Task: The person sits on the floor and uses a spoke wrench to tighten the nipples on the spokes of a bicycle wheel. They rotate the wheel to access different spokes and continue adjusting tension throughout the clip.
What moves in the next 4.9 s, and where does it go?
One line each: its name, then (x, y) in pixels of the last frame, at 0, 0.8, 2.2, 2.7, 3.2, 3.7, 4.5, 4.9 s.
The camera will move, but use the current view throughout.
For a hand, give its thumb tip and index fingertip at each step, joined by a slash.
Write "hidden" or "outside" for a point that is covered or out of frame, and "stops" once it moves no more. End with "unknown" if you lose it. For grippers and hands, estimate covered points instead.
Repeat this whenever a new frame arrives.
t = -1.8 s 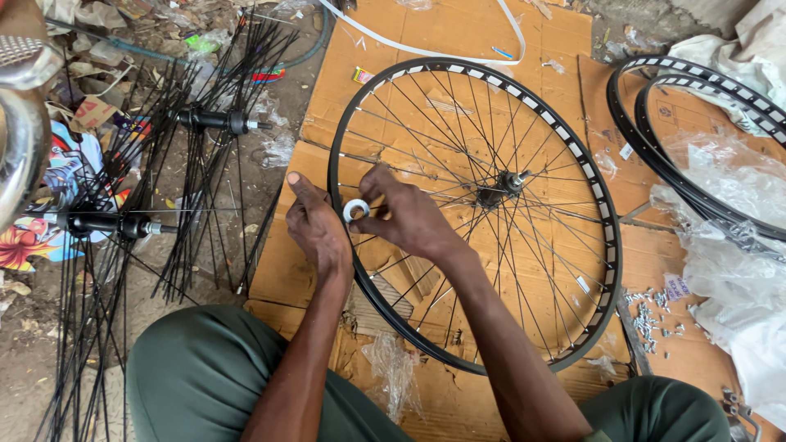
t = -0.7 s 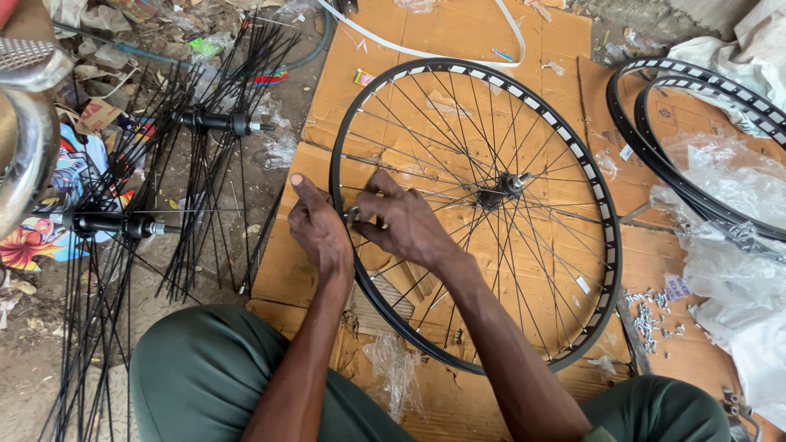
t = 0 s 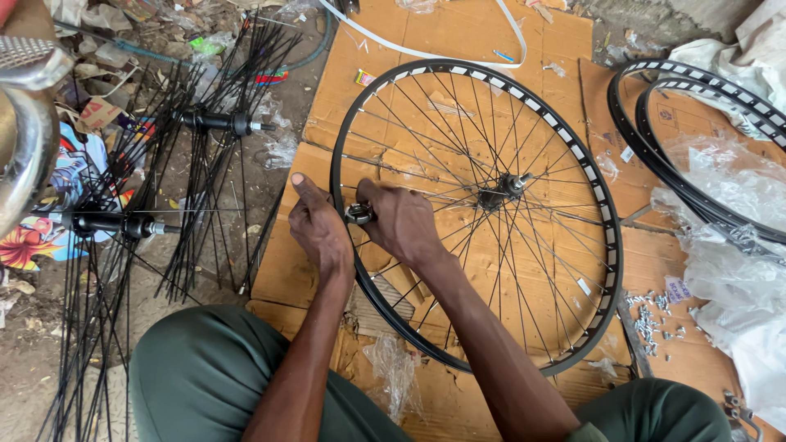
round silver spoke wrench: (359, 214) (375, 237) (350, 171) (352, 175) (350, 170) stops
left hand: (294, 172)/(328, 219) (292, 171)/(323, 219) (322, 171)/(333, 166) (321, 174)/(331, 170) (321, 175)/(333, 173) (323, 175)/(334, 174) (324, 172)/(336, 172) (321, 173)/(331, 193)
right hand: (360, 220)/(365, 200) (378, 255)/(366, 226) (354, 187)/(362, 171) (350, 190)/(362, 178) (345, 185)/(354, 171) (348, 186)/(360, 169) (346, 187)/(362, 171) (347, 189)/(357, 175)

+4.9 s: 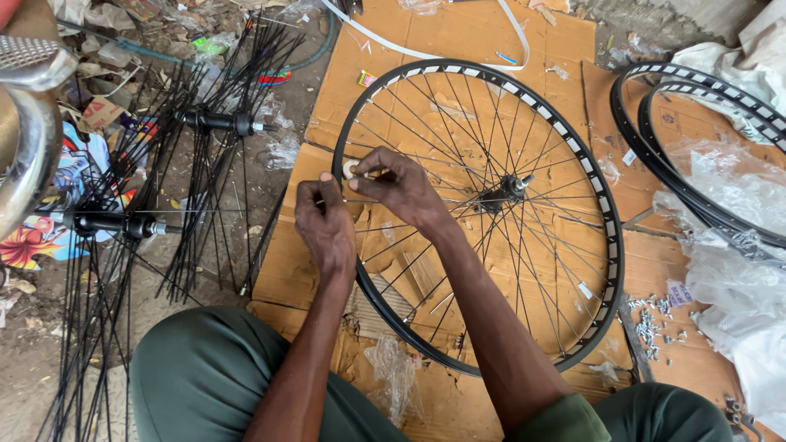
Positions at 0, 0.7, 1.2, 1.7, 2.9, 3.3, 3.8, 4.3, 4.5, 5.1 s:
round silver spoke wrench: (351, 169) (358, 197) (357, 198) (356, 200) (358, 197) (358, 177) stops
left hand: (323, 174)/(333, 194) (314, 173)/(330, 205) (316, 172)/(329, 205) (323, 170)/(329, 206) (321, 170)/(328, 203) (321, 171)/(333, 193) (327, 171)/(341, 179) stops
right hand: (350, 190)/(359, 176) (358, 213)/(356, 181) (356, 211)/(371, 190) (353, 207)/(366, 192) (353, 213)/(363, 197) (357, 192)/(364, 183) (359, 189)/(352, 172) (354, 192)/(361, 177) (354, 197)/(360, 183) (354, 187)/(359, 174)

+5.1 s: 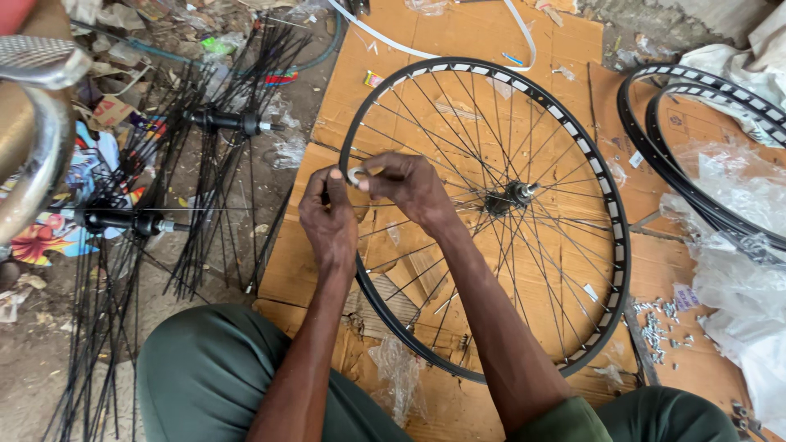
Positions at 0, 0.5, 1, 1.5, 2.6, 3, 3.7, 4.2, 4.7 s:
round silver spoke wrench: (357, 176) (359, 180) (360, 182) (359, 180) (360, 181) (358, 184) (362, 205) stops
left hand: (334, 172)/(344, 176) (333, 170)/(343, 177) (333, 171)/(344, 177) (334, 171)/(340, 186) (330, 170)/(340, 193) (333, 170)/(338, 191) (319, 170)/(333, 211) stops
right hand: (359, 187)/(364, 174) (356, 194)/(366, 175) (359, 200)/(368, 184) (355, 196)/(362, 180) (356, 198)/(365, 188) (352, 195)/(364, 186) (366, 219)/(358, 187) (358, 216)/(368, 194) (356, 213)/(368, 193)

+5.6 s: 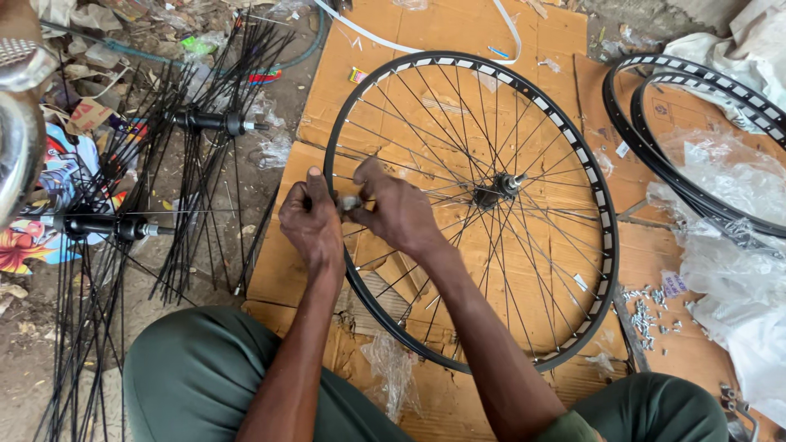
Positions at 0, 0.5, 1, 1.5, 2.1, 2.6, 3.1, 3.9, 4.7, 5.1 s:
round silver spoke wrench: (350, 204) (343, 205) (343, 202) (349, 206) (351, 204) (375, 208) (354, 226) (347, 180) stops
left hand: (310, 169)/(320, 213) (311, 168)/(322, 211) (310, 172)/(320, 209) (312, 170)/(321, 214) (314, 170)/(323, 214) (315, 166)/(322, 212) (312, 166)/(323, 206) (320, 169)/(331, 185) stops
right hand: (348, 212)/(359, 188) (347, 219)/(362, 204) (344, 224)/(351, 208) (352, 197)/(363, 197) (345, 224)/(355, 203) (369, 230)/(370, 201) (355, 232)/(353, 216) (349, 193)/(353, 176) stops

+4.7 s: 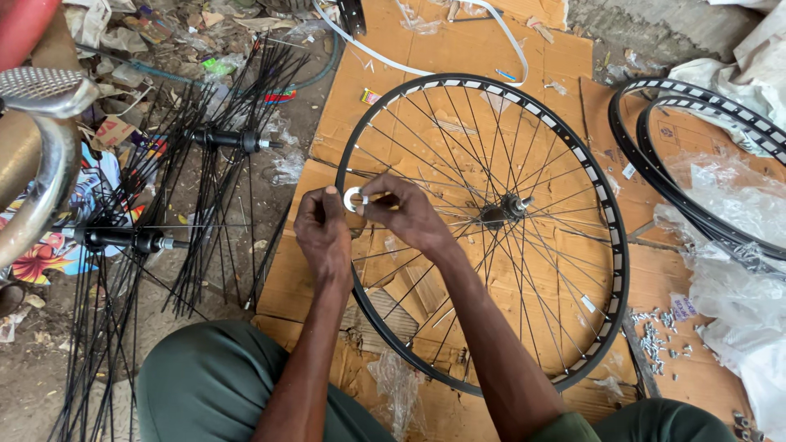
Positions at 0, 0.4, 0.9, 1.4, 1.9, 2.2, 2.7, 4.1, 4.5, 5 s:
round silver spoke wrench: (355, 199) (353, 196) (355, 198) (356, 202) (367, 195) (357, 229) stops
left hand: (329, 188)/(341, 202) (329, 188)/(341, 203) (330, 188)/(340, 201) (329, 187)/(333, 213) (321, 188)/(330, 218) (322, 187)/(333, 228) stops
right hand: (354, 212)/(362, 192) (354, 212)/(364, 191) (355, 212)/(366, 194) (354, 212)/(362, 197) (362, 215)/(372, 190) (365, 242)/(359, 213) (353, 236)/(365, 213) (353, 240)/(371, 222) stops

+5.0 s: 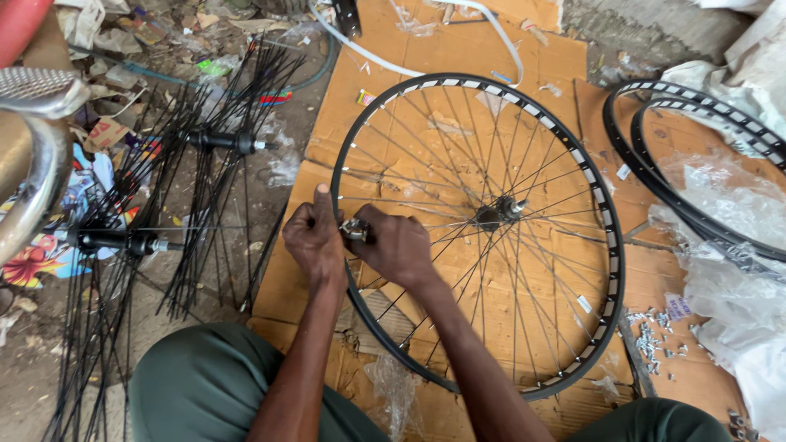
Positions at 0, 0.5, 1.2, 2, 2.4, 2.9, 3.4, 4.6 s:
round silver spoke wrench: (354, 230) (370, 227) (346, 223) (352, 204) stops
left hand: (319, 186)/(326, 230) (319, 186)/(327, 230) (319, 185)/(328, 221) (326, 187)/(335, 205) stops
right hand: (353, 241)/(364, 223) (359, 241)/(365, 231) (354, 232)/(357, 225) (353, 217)/(359, 207) stops

